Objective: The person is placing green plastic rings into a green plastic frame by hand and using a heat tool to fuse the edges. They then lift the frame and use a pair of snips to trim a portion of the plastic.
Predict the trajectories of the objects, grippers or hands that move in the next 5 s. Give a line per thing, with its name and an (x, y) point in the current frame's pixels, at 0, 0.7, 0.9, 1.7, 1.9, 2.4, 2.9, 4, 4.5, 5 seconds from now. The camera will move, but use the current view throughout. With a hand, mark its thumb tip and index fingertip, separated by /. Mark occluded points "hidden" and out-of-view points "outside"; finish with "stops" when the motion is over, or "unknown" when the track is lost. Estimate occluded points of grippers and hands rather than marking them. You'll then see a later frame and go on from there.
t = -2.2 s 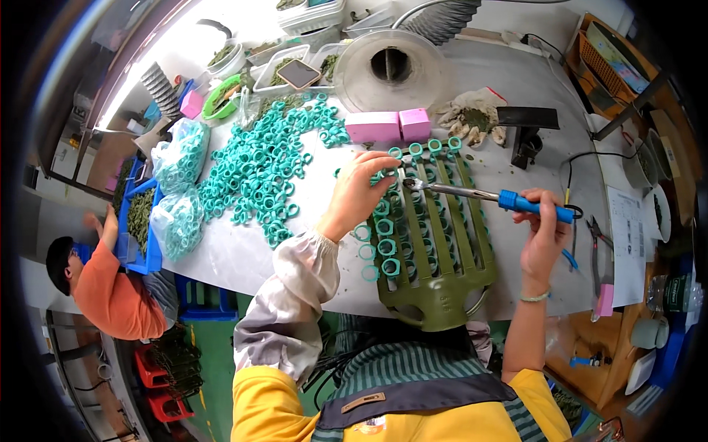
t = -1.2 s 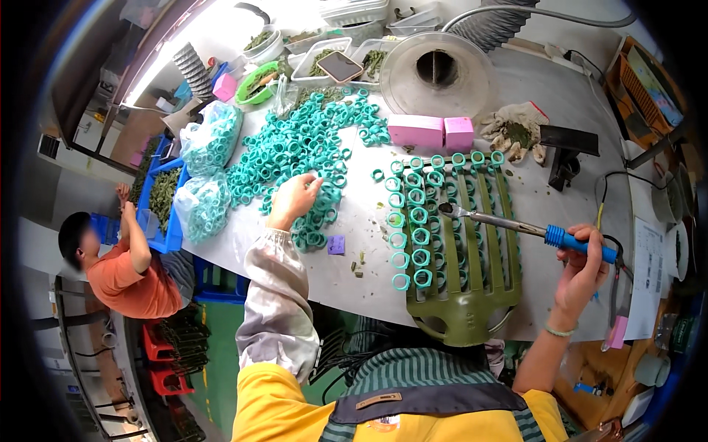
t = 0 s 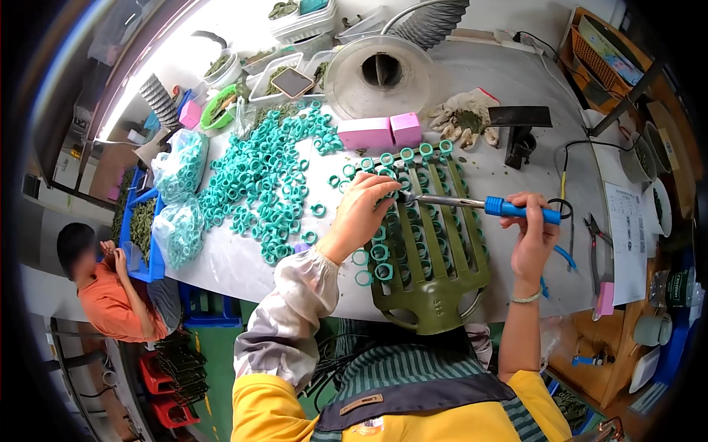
blue-handled soldering iron: (482, 204) (499, 222) (500, 224) (497, 226) (492, 225) (506, 236) (505, 240) (512, 252) stops
teal plastic ring: hidden hidden (305, 213) (387, 213) (394, 211) stops
teal plastic ring: hidden hidden hidden hidden hidden hidden (314, 223) (398, 230) stops
teal plastic ring: hidden hidden hidden hidden hidden hidden hidden hidden (292, 212) (365, 245)
left hand: (391, 202)/(398, 185) (317, 222)/(325, 206) (312, 217)/(311, 205) (388, 222)/(398, 207) (393, 219)/(400, 202) (370, 209)/(373, 195) (320, 230)/(317, 218) (330, 210)/(327, 200) (295, 219)/(292, 206) (361, 253)/(368, 235)
right hand: (533, 200)/(516, 204) (558, 215)/(542, 221) (559, 216)/(542, 223) (552, 221)/(535, 225) (543, 219)/(527, 223) (564, 229)/(548, 236) (566, 233)/(551, 239) (571, 239)/(556, 249) (572, 240)/(557, 250) (576, 244)/(559, 254)

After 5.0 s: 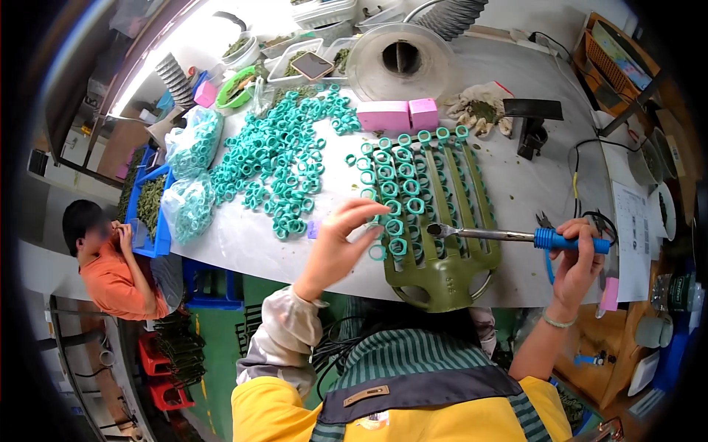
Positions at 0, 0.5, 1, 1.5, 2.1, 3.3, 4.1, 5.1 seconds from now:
blue-handled soldering iron: (527, 236) (515, 235) (527, 245) (534, 245) (534, 250) (542, 239) (509, 171) (526, 197)
teal plastic ring: (382, 219) (418, 227) stops
teal plastic ring: hidden hidden hidden (308, 191) (363, 229) (421, 244) stops
teal plastic ring: hidden hidden hidden hidden hidden (306, 185) (426, 154) (422, 151)
left hand: (377, 227)/(385, 209) (415, 236)/(426, 219) (308, 192)/(303, 174) (307, 196)/(313, 186) (361, 239)/(368, 220) (311, 190)/(304, 181) (426, 160)/(431, 148) (320, 177)/(316, 174)
right hand: (585, 229)/(569, 238) (570, 225)/(555, 234) (586, 233)/(571, 244) (593, 235)/(577, 247) (592, 239)/(576, 250) (601, 231)/(586, 239) (554, 173)/(537, 174) (583, 195)/(568, 199)

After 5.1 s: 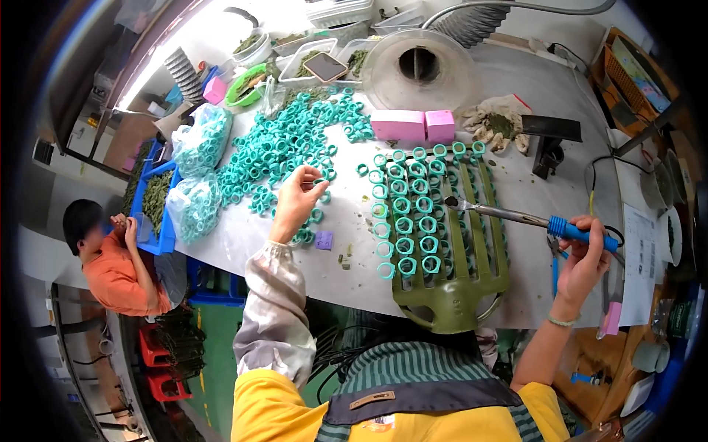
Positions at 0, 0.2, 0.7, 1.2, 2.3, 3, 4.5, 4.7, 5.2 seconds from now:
blue-handled soldering iron: (539, 221) (538, 220) (528, 212) (540, 228) (545, 235) (537, 228) (549, 244) stops
teal plastic ring: (320, 180) (392, 181) (437, 186) stops
teal plastic ring: hidden hidden hidden hidden (318, 177) (445, 204) stops
teal plastic ring: hidden hidden hidden hidden hidden hidden hidden (307, 164) (350, 188)
left hand: (328, 185)/(324, 182) (391, 190)/(396, 173) (438, 192)/(446, 178) (313, 167)/(300, 166) (329, 182)/(324, 174) (442, 212)/(452, 195) (334, 194)/(338, 189) (308, 167)/(309, 162) (355, 200)/(357, 184)
right hand: (596, 224)/(580, 227) (594, 222)/(577, 225) (579, 216)/(563, 217) (597, 227)/(581, 231) (605, 237)/(588, 239) (587, 231)/(570, 232) (608, 245)/(590, 249) stops

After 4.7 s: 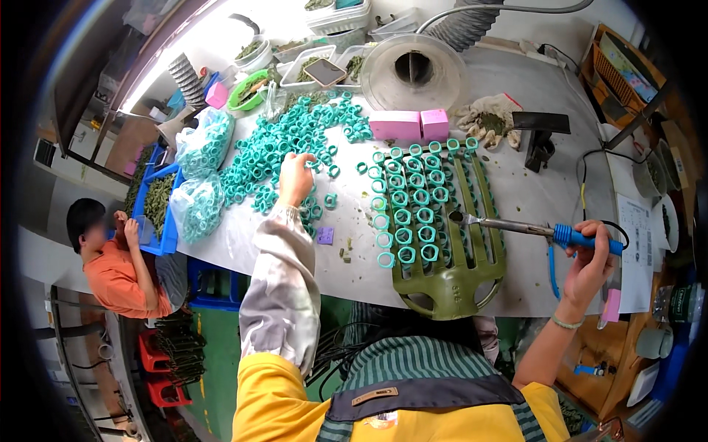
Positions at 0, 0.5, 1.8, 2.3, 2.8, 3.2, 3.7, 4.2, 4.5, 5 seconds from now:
blue-handled soldering iron: (545, 231) (546, 231) (548, 243) (549, 244) (535, 241) (553, 253) (553, 254) (555, 261) (546, 258) (562, 263)
teal plastic ring: (311, 164) (353, 183) (448, 211) stops
teal plastic ring: hidden hidden hidden (377, 204) (450, 232) stops
teal plastic ring: hidden hidden hidden hidden hidden hidden (320, 213) (415, 240) (454, 250) (452, 249)
left hand: (311, 166)/(313, 162) (358, 193)/(360, 179) (360, 187)/(358, 173) (379, 213)/(385, 193) (449, 239)/(457, 224) (371, 201)/(372, 189) (325, 221)/(321, 207) (414, 250)/(426, 229) (450, 260)/(462, 243) (414, 219)/(418, 207)
right hand: (603, 229)/(587, 234) (603, 230)/(588, 234) (602, 238)/(587, 245) (604, 241)/(589, 246) (586, 234)/(572, 241) (607, 246)/(594, 254) (608, 248)/(594, 256) (610, 253)/(595, 261) (596, 249)/(582, 256) (616, 253)/(602, 263)

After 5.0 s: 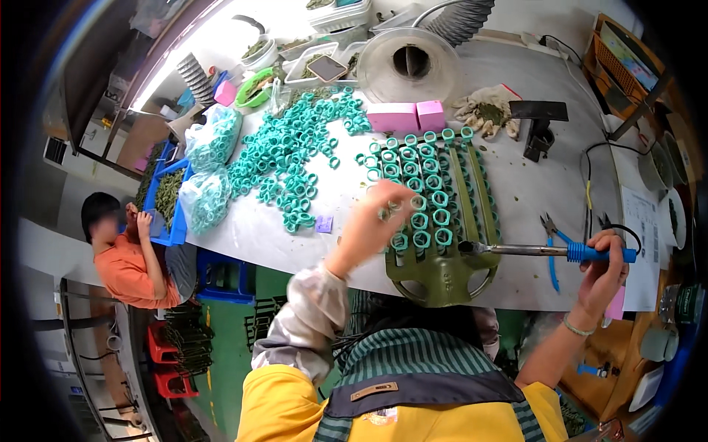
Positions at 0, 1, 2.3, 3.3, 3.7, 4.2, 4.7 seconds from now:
blue-handled soldering iron: (556, 251) (533, 175) (545, 193) (548, 199) (537, 189) (549, 197) (549, 206)
teal plastic ring: hidden hidden hidden (309, 162) (438, 160) (448, 158) (445, 160)
left hand: (401, 208)/(404, 196) (435, 155)/(441, 141) (308, 147)/(305, 149) (321, 168)/(318, 160) (438, 173)/(445, 156) (443, 167)/(449, 151) (325, 182)/(329, 174)
right hand: (615, 240)/(600, 250) (580, 177)/(566, 179) (605, 196)/(591, 200) (607, 202)/(592, 204) (589, 190)/(574, 192) (601, 199)/(586, 202) (605, 205)/(590, 211)

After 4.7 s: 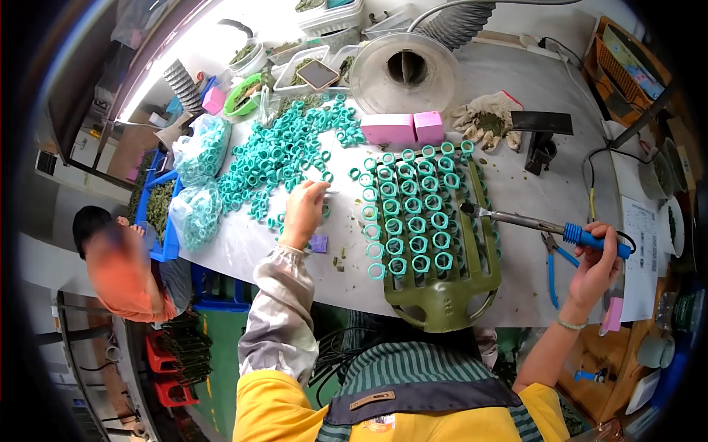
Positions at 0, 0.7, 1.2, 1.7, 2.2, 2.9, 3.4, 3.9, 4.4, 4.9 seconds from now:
blue-handled soldering iron: (554, 229) (553, 228) (552, 232) (560, 240) (559, 245) (551, 244) (560, 254) (564, 259) (556, 258) (570, 264)
teal plastic ring: (325, 191) (438, 200) (457, 203) stops
teal plastic ring: hidden hidden hidden (313, 194) (361, 192) (458, 220) stops
teal plastic ring: hidden hidden hidden hidden hidden hidden (311, 201) (330, 199) (462, 239) (465, 234)
left hand: (324, 197)/(328, 188) (433, 210)/(444, 192) (453, 208)/(463, 192) (313, 193)/(312, 187) (362, 202)/(367, 185) (456, 227)/(467, 211) (313, 204)/(313, 195) (338, 208)/(337, 189) (460, 247)/(470, 230) (452, 235)/(461, 220)
right hand: (610, 230)/(595, 235) (606, 231)/(590, 233) (603, 233)/(587, 236) (614, 240)/(599, 243) (616, 246)/(600, 249) (604, 244)/(589, 248) (616, 254)/(600, 261) (620, 259)/(604, 264) (610, 254)/(593, 260) (623, 262)/(607, 269)

